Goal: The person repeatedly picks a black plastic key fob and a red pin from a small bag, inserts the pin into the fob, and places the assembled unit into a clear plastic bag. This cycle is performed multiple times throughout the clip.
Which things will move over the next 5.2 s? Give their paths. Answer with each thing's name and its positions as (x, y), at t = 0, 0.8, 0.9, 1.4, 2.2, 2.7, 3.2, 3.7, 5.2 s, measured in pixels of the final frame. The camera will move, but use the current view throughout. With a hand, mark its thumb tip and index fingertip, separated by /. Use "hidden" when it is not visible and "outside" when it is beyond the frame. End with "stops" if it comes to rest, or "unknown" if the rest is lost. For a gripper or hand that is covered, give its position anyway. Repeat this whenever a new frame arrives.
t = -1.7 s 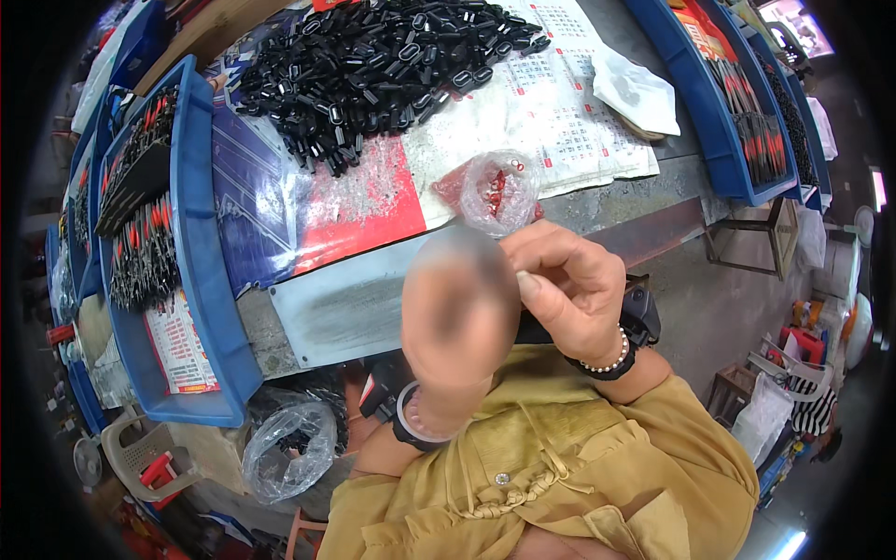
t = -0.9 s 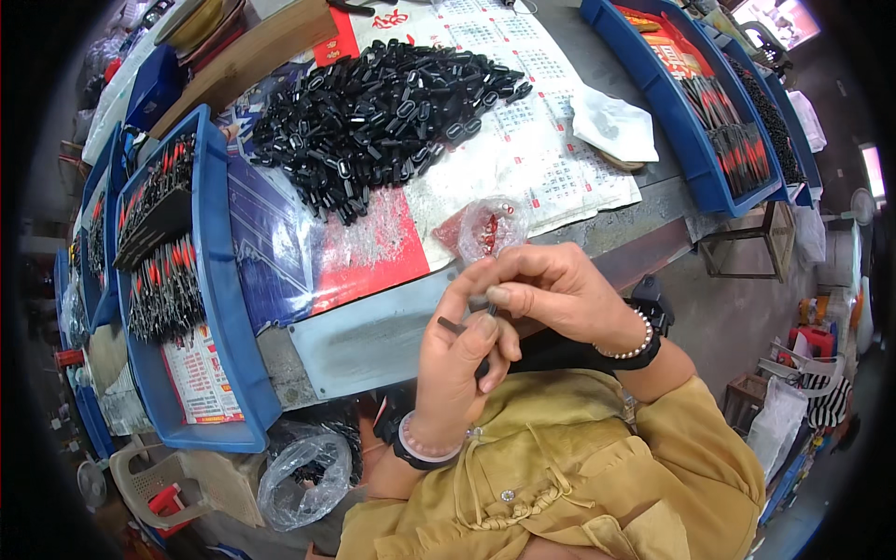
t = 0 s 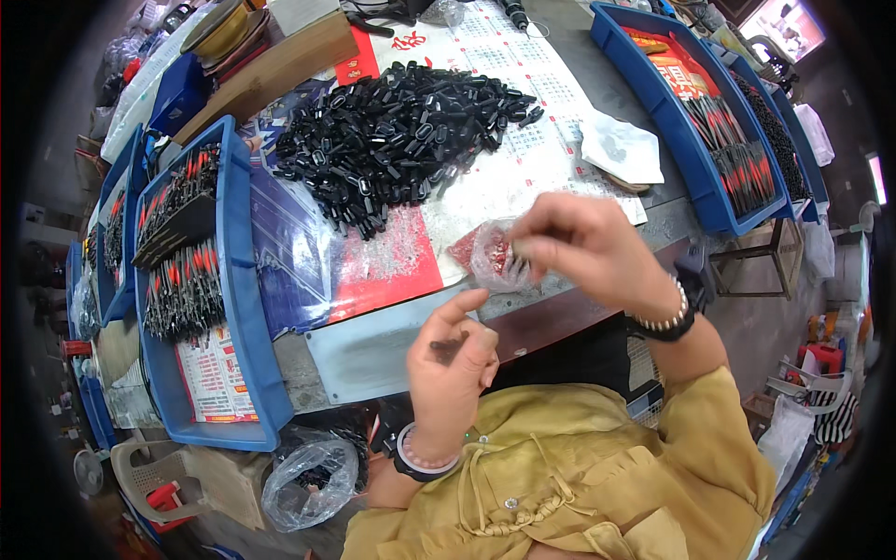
black plastic key fob: (445, 349) (432, 348) (431, 348) (441, 341) (454, 338) (451, 336) (458, 350) (474, 364) (484, 375)
black plastic key fob: hidden (474, 318) (473, 316) (487, 312) (501, 306) (501, 302) (503, 313) (511, 321) (515, 333)
small red pin: hidden hidden hidden (498, 251) (500, 227) (497, 267) (507, 292) (515, 305) (522, 315)
left hand: (491, 332)/(486, 301) (469, 331)/(474, 318) (467, 331)/(472, 317) (479, 325)/(486, 304) (493, 318)/(496, 300) (491, 314)/(490, 299) (498, 325)/(492, 297) (511, 341)/(499, 305) (518, 352)/(498, 310)
right hand: (529, 249)/(522, 239) (503, 258)/(506, 252) (502, 258)/(506, 254) (512, 249)/(509, 242) (507, 226)/(504, 229) (506, 265)/(504, 274) (519, 293)/(514, 289) (519, 322)/(522, 306) (531, 296)/(518, 308)

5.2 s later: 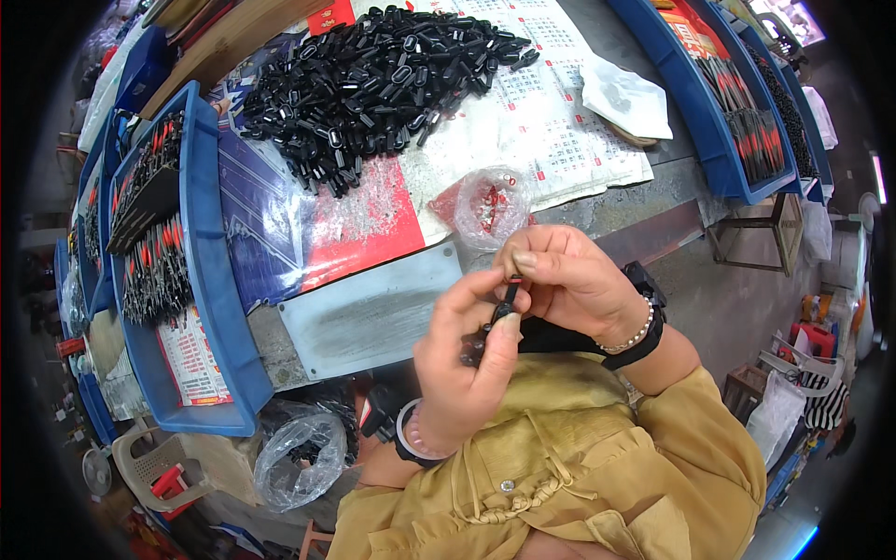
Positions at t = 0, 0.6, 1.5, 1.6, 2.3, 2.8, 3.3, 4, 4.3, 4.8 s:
black plastic key fob: (472, 349) (447, 330) (444, 341) (444, 341) (417, 324) (283, 488) hidden hidden hidden hidden
black plastic key fob: (507, 301) (499, 288) (495, 298) (495, 298) (466, 318) (306, 484) hidden hidden hidden hidden
small red pin: (515, 280) (506, 271) (495, 303) (495, 304) (470, 305) hidden hidden hidden hidden hidden
clear plastic bag of black fobs: (298, 455) (298, 455) (298, 455) (298, 455) (298, 455) (298, 455) (301, 459) (275, 476) (291, 471) (291, 471)
left hand: (511, 323)/(488, 274) (491, 307)/(487, 269) (489, 317)/(472, 299) (489, 317)/(471, 300) (447, 308)/(464, 286) (285, 467)/(287, 457) (301, 463)/(293, 448) (332, 469)/(311, 461) (357, 476)/(339, 456) (433, 263)/(428, 236)
right hand: (526, 259)/(510, 272) (522, 285)/(525, 269) (514, 308)/(510, 295) (514, 309)/(510, 296) (494, 291)/(478, 266) (329, 470)/(308, 453) (305, 428)/(282, 415) (305, 468)/(271, 449) (356, 500)/(342, 494) (603, 281)/(594, 274)

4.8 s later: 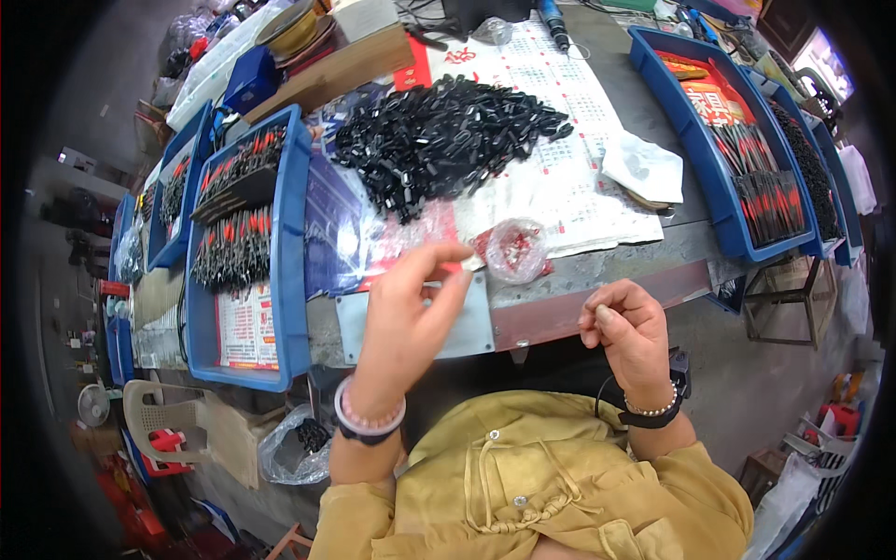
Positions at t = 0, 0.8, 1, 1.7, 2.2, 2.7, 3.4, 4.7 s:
black plastic key fob: hidden (492, 224) (527, 320) (494, 326) (462, 326) (458, 322) (474, 326) (513, 331)
left hand: (462, 278)/(462, 259) (486, 244)/(474, 246) (516, 329)/(508, 327) (493, 339)/(493, 309) (457, 333)/(472, 317) (454, 330)/(471, 317) (471, 336)/(486, 321) (511, 344)/(509, 322)
right hand: (595, 314)/(588, 307) (583, 327)/(575, 315) (573, 306)/(561, 275) (510, 342)/(507, 319) (531, 260)/(526, 252) (523, 262)/(521, 245) (532, 263)/(529, 248) (561, 286)/(558, 284)

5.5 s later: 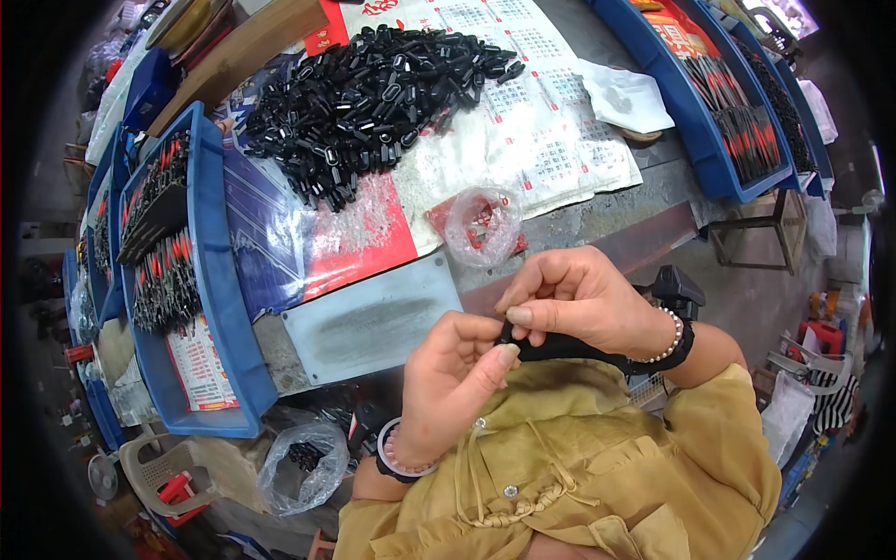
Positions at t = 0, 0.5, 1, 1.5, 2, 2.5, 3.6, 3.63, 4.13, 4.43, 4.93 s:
black plastic key fob: (507, 335) (656, 303) (558, 274) (493, 247) (485, 267) (531, 311) (510, 318) (506, 315) (494, 343) (482, 340) (500, 316)
small red pin: (507, 315) (675, 274) (583, 264) (504, 229) (492, 230) (535, 285) (511, 313) (507, 310) (494, 346) (497, 329) (502, 301)
left hand: (506, 351)/(498, 328) (638, 325)/(640, 290) (552, 287)/(551, 268) (489, 262)/(485, 247) (484, 280)/(473, 262) (521, 324)/(512, 307) (505, 342)/(489, 311) (502, 341)/(487, 310) (474, 342)/(465, 331) (456, 315)/(458, 321) (490, 337)/(482, 287)
right hand: (516, 311)/(505, 312) (685, 272)/(683, 269) (591, 247)/(576, 255) (519, 221)/(507, 226) (501, 228)/(495, 230) (542, 276)/(536, 273) (518, 326)/(528, 313) (518, 324)/(527, 309) (505, 351)/(505, 343) (488, 353)/(495, 334) (518, 286)/(510, 270)

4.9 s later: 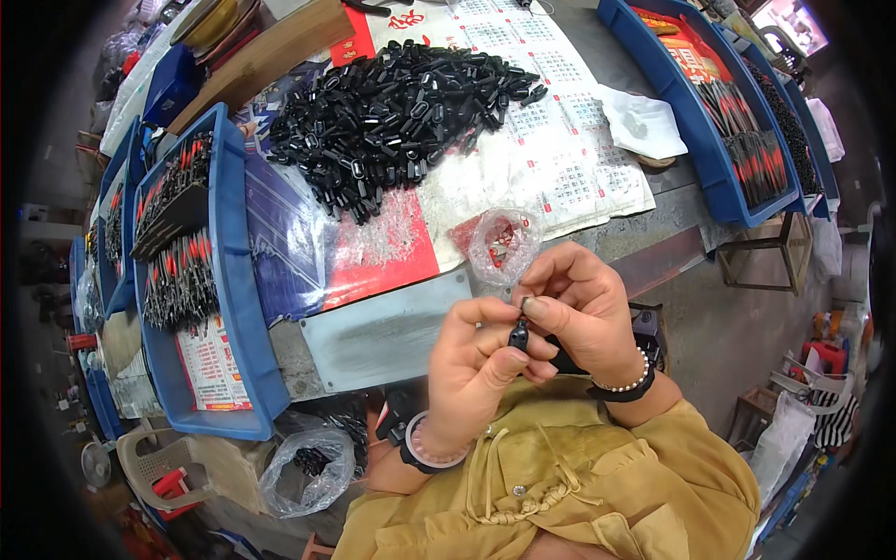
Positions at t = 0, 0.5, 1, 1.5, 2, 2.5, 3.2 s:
black plastic key fob: hidden hidden hidden hidden hidden (298, 212) (457, 311)
left hand: (510, 352)/(503, 305) (501, 349)/(482, 309) (507, 343)/(493, 314) (447, 342)/(451, 313) (352, 221)/(342, 199) (314, 213)/(291, 201) (448, 324)/(434, 321)
right hand: (537, 305)/(531, 290) (532, 328)/(528, 313) (529, 333)/(531, 290) (512, 323)/(499, 305) (540, 352)/(537, 344) (533, 360)/(528, 351) (526, 336)/(514, 295)

